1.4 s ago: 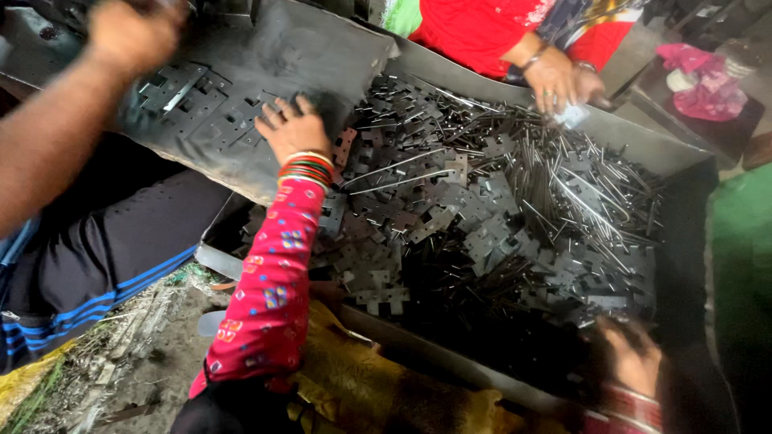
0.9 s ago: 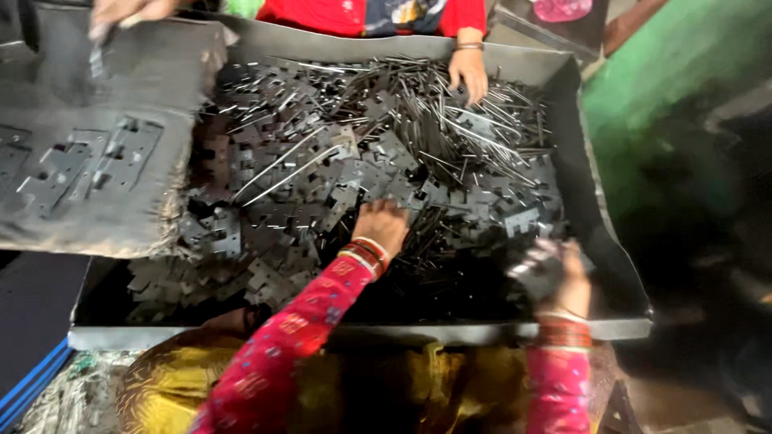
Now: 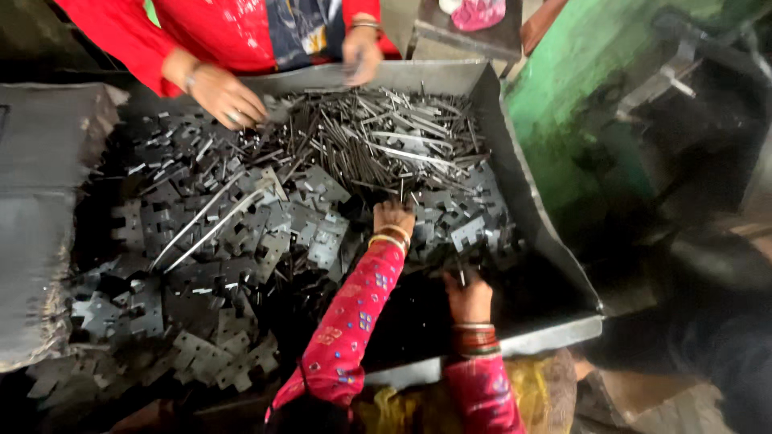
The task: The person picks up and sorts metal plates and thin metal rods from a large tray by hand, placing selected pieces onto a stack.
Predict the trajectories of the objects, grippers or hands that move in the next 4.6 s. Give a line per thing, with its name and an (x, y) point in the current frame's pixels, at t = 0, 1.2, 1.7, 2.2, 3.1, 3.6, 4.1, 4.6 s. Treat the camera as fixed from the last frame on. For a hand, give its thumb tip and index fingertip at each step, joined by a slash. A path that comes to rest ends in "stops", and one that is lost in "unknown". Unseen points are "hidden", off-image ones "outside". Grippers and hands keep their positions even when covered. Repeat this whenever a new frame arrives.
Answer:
notched metal hinge plate: (463, 265) (440, 289) (439, 304) (364, 263) outside stops
notched metal hinge plate: hidden hidden (310, 262) (351, 272) outside stops
notched metal hinge plate: hidden hidden hidden hidden hidden (319, 292) (262, 259) (263, 245)
notched metal hinge plate: hidden hidden hidden hidden hidden (381, 337) (403, 262) (446, 280)
left hand: (408, 212)/(405, 207) (315, 300)/(308, 274) (308, 263)/(304, 250) (351, 290)/(353, 277) (269, 252)/(254, 225) (329, 278)/(326, 266) (269, 258)/(263, 228) (267, 255)/(267, 224)
right hand: (445, 273)/(452, 266) (431, 299)/(427, 297) (422, 303)/(420, 294) (392, 282)/(386, 269) (399, 243)/(407, 223) (400, 311)/(399, 289) (386, 270)/(396, 262) (457, 248)/(449, 249)

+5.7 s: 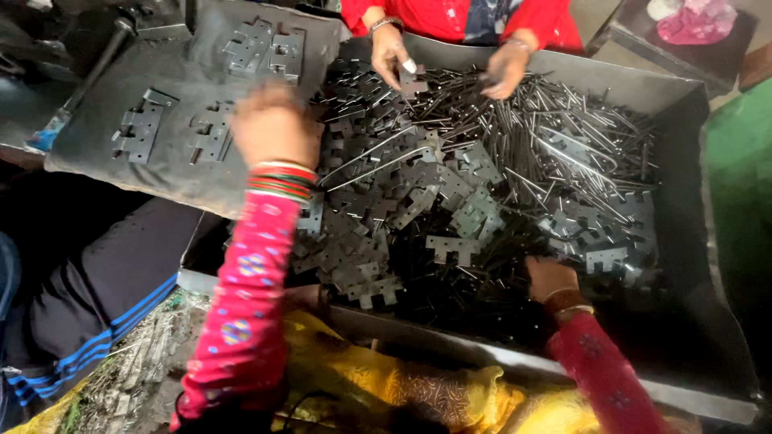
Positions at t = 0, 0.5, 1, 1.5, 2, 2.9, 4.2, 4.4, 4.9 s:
shiny metal hinge plate: hidden hidden (470, 216) (480, 198) (468, 182) (494, 239) (197, 112) (197, 112) hidden
notched metal hinge plate: hidden hidden (584, 265) (543, 248) (586, 268) (502, 245) (213, 128) stops
shiny metal hinge plate: hidden hidden hidden hidden hidden hidden (577, 268) (631, 308) (564, 232)
left hand: (297, 127)/(280, 112) (450, 240)/(451, 232) (454, 233)/(454, 221) (460, 207)/(459, 199) (452, 185)/(454, 186) (476, 255)/(481, 234) (415, 159)/(417, 148) (485, 232)/(488, 222) (460, 219)/(454, 203)
right hand: (532, 275)/(530, 263) (539, 287)/(542, 275) (578, 263)/(568, 260) (517, 248)/(540, 256) (564, 259)/(568, 258) (530, 275)/(532, 261) (585, 288)/(595, 277) (669, 303)/(646, 294) (541, 227)/(552, 242)

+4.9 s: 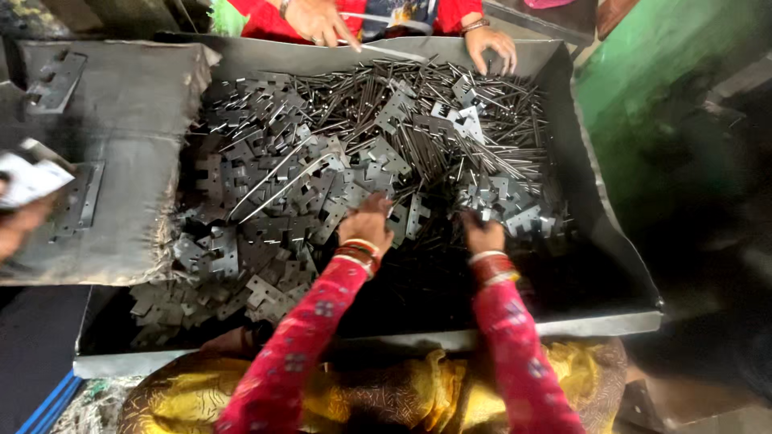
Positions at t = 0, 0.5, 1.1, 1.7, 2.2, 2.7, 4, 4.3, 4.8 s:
shiny metal hinge plate: (482, 215) (511, 225) (416, 219) (415, 253) (326, 182) (179, 153) hidden hidden hidden
shiny metal hinge plate: hidden (352, 211) (387, 251) (406, 255) (317, 185) (168, 156) hidden hidden hidden
notched metal hinge plate: hidden hidden hidden hidden (536, 242) (538, 222) stops
notched metal hinge plate: hidden hidden hidden hidden hidden hidden (394, 248) (388, 245) (414, 242)
notched metal hinge plate: hidden hidden hidden hidden hidden hidden (523, 270) (490, 261) (455, 250)
left hand: (384, 228)/(375, 213) (340, 212)/(350, 200) (381, 257)/(384, 234) (398, 276)/(416, 245) (304, 216)/(317, 172) (192, 180)/(171, 162) (386, 239)/(391, 231) (389, 235)/(382, 221) (419, 269)/(411, 240)
right hand: (462, 216)/(475, 227) (513, 205)/(507, 210) (415, 246)/(416, 230) (504, 223)/(510, 222) (556, 242)/(546, 249) (445, 287)/(456, 282) (544, 248)/(526, 244) (476, 269)/(474, 260) (453, 251)/(442, 246)

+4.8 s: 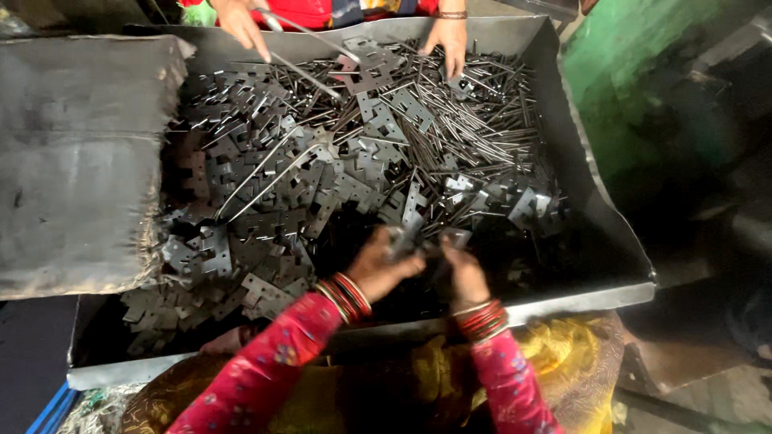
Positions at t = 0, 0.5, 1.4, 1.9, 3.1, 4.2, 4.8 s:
notched metal hinge plate: (407, 237) (387, 204) (14, 225) hidden hidden hidden hidden
notched metal hinge plate: (449, 244) (398, 207) (39, 222) hidden hidden hidden hidden
left hand: (413, 264)/(403, 235) (368, 227)/(369, 202) (256, 192)/(233, 168) (335, 228)/(318, 203) (373, 259)/(375, 247) (369, 260)/(371, 247) (366, 259)/(371, 247)
right hand: (446, 244)/(435, 239) (457, 197)/(473, 185) (461, 193)/(467, 190) (392, 224)/(396, 213) (480, 237)/(477, 213) (469, 244)/(467, 221) (483, 264)/(473, 239)

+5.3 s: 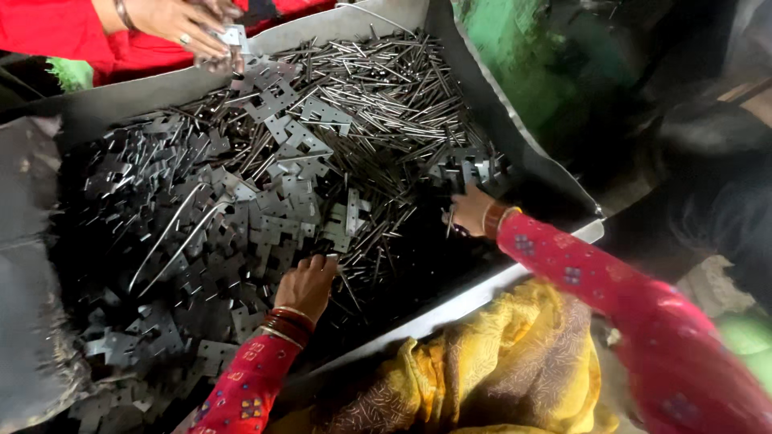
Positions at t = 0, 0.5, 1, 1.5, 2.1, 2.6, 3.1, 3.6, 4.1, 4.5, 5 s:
bent two-pronged wire rake: (174, 242) (174, 242) (174, 242) (174, 242) (174, 242) (174, 242) (174, 242) (200, 216) (169, 177) (424, 232) (470, 201)
notched metal hinge plate: hidden (436, 225) (429, 230) (418, 237) hidden hidden outside hidden hidden hidden hidden
notched metal hinge plate: hidden hidden (323, 244) (348, 249) hidden hidden outside hidden hidden hidden hidden
left hand: (326, 279)/(330, 262) (324, 261)/(317, 260) (312, 246)/(313, 232) (359, 256)/(359, 248) (118, 317)/(109, 304) (91, 290)/(61, 279) (190, 246)/(184, 242) (184, 251)/(177, 252) (150, 208)/(147, 208) (260, 241)/(262, 203) (413, 243)/(420, 214)
right hand: (469, 234)/(452, 221) (443, 223)/(440, 217) (413, 228)/(410, 223) (398, 244)/(390, 238) (469, 236)/(478, 229) (464, 233)/(475, 226) (382, 316)/(389, 298) (370, 311)/(380, 301) (370, 311)/(382, 302) (405, 279)/(413, 265) (569, 165)/(566, 173)

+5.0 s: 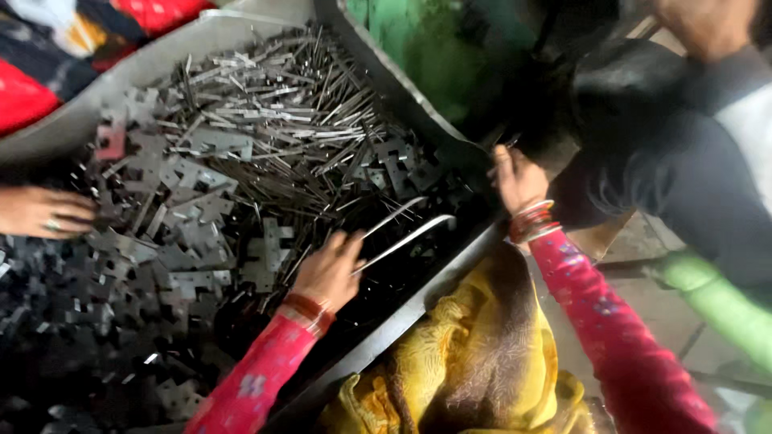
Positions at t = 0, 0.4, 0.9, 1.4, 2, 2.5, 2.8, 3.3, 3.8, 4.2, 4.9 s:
bent two-pronged wire rake: (380, 241) (391, 193) (277, 216) (387, 172) (328, 145) (353, 144) (372, 135) (354, 104) (355, 158) (388, 186) (350, 181)
left hand: (354, 267)/(355, 236) (397, 219)/(413, 197) (249, 300)/(277, 255) (394, 205)/(413, 183) (252, 271)/(264, 227) (317, 184)/(320, 152) (347, 178)/(352, 137) (227, 281)/(251, 231) (304, 246)/(305, 213) (387, 229)/(403, 201) (286, 278)/(299, 237)
right hand: (495, 153)/(495, 160) (512, 151)/(503, 170) (497, 157)/(500, 176) (495, 160)/(502, 173) (489, 164)/(498, 166) stops

